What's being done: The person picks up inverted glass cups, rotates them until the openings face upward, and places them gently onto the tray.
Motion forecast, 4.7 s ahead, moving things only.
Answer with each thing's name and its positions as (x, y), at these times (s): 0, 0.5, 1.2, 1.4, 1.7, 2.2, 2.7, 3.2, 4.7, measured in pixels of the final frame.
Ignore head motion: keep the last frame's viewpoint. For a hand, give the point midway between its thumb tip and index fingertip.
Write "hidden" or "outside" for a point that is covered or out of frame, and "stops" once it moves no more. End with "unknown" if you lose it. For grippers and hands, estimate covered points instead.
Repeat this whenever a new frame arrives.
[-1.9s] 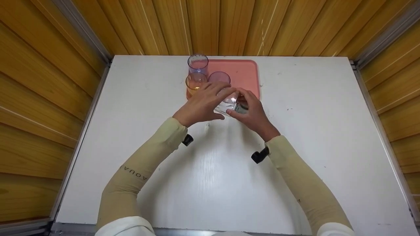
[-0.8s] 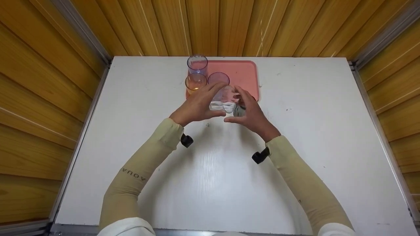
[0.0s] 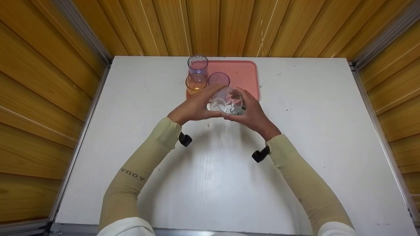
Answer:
clear glass cup: (225, 102) (225, 103) (228, 102) (231, 101) (237, 97) (246, 87) (253, 80) (254, 80) (256, 81)
smoky grey glass cup: (241, 110) (241, 110) (241, 110) (241, 110) (241, 110) (241, 110) (241, 110) (245, 109) (231, 118)
left hand: (230, 103) (229, 104) (232, 104) (231, 104) (230, 103) (232, 104) (239, 110) (247, 116) (235, 116)
right hand: (231, 105) (231, 106) (230, 104) (233, 103) (239, 100) (249, 89) (255, 82) stops

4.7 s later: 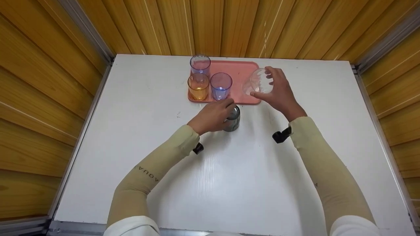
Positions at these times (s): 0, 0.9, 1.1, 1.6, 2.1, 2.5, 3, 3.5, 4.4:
clear glass cup: (259, 82) (257, 81) (256, 79) (256, 77) (253, 76) (251, 74) (250, 73) stops

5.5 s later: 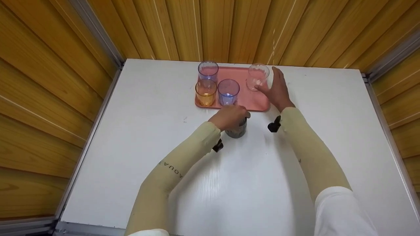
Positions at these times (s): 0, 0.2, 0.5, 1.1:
right hand: (268, 78) (268, 80) (266, 84) (264, 91)

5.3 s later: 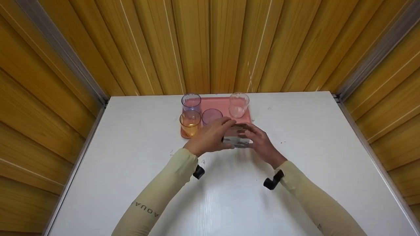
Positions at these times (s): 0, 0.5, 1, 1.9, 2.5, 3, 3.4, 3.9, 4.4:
smoky grey glass cup: (236, 136) (237, 136) (237, 135) (238, 136) (240, 134) (241, 132) (242, 129) (243, 124) (241, 123)
right hand: (246, 129) (245, 131) (247, 128) (247, 131) (246, 127) (245, 126) (246, 122) (247, 118) (244, 119)

